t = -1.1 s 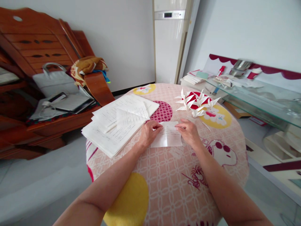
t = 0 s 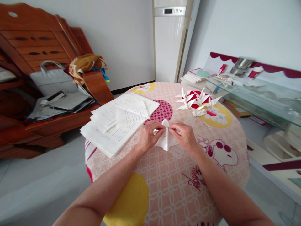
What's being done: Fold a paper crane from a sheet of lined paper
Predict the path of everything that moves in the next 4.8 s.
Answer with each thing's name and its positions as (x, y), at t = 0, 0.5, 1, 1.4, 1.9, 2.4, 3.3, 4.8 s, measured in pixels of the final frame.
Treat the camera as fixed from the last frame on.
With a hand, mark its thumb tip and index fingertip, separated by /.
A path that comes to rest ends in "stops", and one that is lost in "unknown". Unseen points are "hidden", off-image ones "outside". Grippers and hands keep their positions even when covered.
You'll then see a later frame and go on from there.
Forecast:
white lined origami paper: (166, 135) (166, 136) (166, 139) (167, 140) (168, 140) (166, 140) (167, 140) (167, 129)
right hand: (172, 129)/(169, 132) (172, 130)/(168, 134) (172, 131)/(168, 134) (172, 130)/(170, 134) (173, 131)/(170, 135) (168, 135)/(169, 133) (171, 131)/(171, 131) (171, 134)/(168, 136)

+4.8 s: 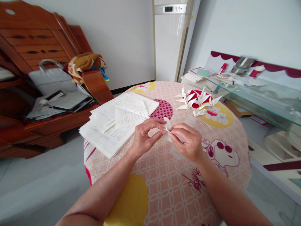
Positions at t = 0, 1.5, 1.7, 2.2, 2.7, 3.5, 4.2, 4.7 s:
white lined origami paper: (167, 129) (168, 140) stops
left hand: (166, 132)/(164, 132) (163, 131)/(165, 127) (163, 132)/(166, 129) (164, 138)/(170, 137) (160, 142)/(170, 141) (160, 150)/(169, 148) (160, 152)/(168, 149) (164, 152)/(169, 143)
right hand: (171, 134)/(168, 137) (171, 134)/(170, 133) (172, 134)/(170, 134) (174, 135)/(171, 138) (173, 140)/(172, 145) (176, 146)/(166, 146) (177, 151)/(166, 151) (177, 154)/(166, 154)

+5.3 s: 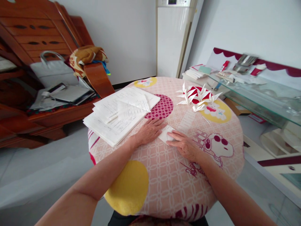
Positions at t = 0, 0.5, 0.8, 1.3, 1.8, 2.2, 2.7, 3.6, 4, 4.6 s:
left hand: (162, 131)/(167, 125) (160, 129)/(166, 124) (159, 128)/(166, 123) (158, 128)/(164, 122) (162, 131)/(161, 129) (164, 124)/(168, 125) (165, 132)/(170, 132) (170, 138)/(170, 138) (167, 134)/(167, 137) (164, 133)/(163, 136)
right hand: (177, 144)/(166, 143) (178, 145)/(166, 145) (178, 144)/(166, 144) (176, 144)/(168, 143) (177, 137)/(170, 134) (173, 128)/(171, 118) (172, 130)/(170, 126) (175, 135)/(172, 138) (174, 136)/(173, 140) (172, 133)/(175, 137)

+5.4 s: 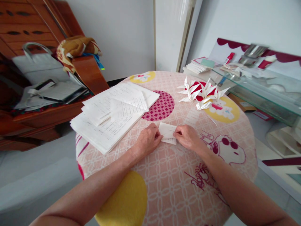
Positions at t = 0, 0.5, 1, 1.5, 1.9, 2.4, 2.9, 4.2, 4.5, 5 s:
white lined origami paper: (168, 134) (168, 133) (167, 133) (167, 133) (167, 133) (168, 133) (169, 133) (166, 133) (168, 136) (170, 147)
left hand: (160, 136)/(158, 139) (159, 136)/(157, 139) (155, 137)/(156, 139) (155, 136)/(155, 140) (157, 137)/(166, 129) (162, 141)/(172, 142) (161, 140)/(171, 141) (156, 129)/(162, 129) (164, 128)/(170, 121) (164, 135)/(165, 134)

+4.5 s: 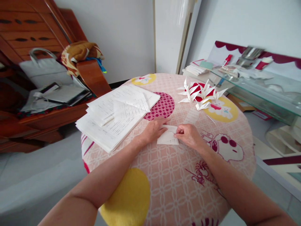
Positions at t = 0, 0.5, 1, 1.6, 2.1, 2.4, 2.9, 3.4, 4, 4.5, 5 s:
white lined origami paper: (168, 135) (171, 146) (172, 149) (174, 149) (176, 152) (177, 154) (178, 154) (169, 140) stops
left hand: (165, 128)/(170, 121) (165, 134)/(166, 133) (167, 138)/(167, 135) (167, 136)/(169, 134) (170, 144)/(169, 138) (167, 141)/(167, 141) (170, 152)/(167, 143) (162, 130)/(162, 132) (158, 145)/(166, 139) (163, 143)/(165, 144) (164, 140)/(163, 144)
right hand: (176, 135)/(177, 136) (174, 136)/(177, 136) (174, 137)/(176, 137) (174, 137)/(173, 141) (174, 140)/(173, 143) (174, 141)/(172, 144) (175, 142)/(173, 144) (171, 135)/(170, 141) (168, 147)/(167, 142) (167, 149)/(170, 149) (170, 142)/(171, 147)

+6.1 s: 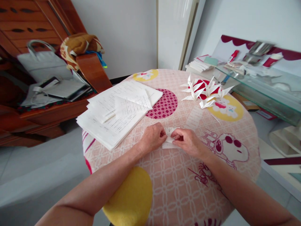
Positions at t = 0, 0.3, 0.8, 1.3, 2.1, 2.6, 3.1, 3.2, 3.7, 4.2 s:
left hand: (163, 135)/(163, 138) (164, 135)/(163, 138) (163, 134)/(163, 137) (164, 134)/(163, 136) (164, 135)/(163, 137) (167, 140)/(168, 142) (169, 153)/(173, 142) (169, 152)/(173, 142) (160, 136)/(165, 137) (164, 135)/(163, 138)

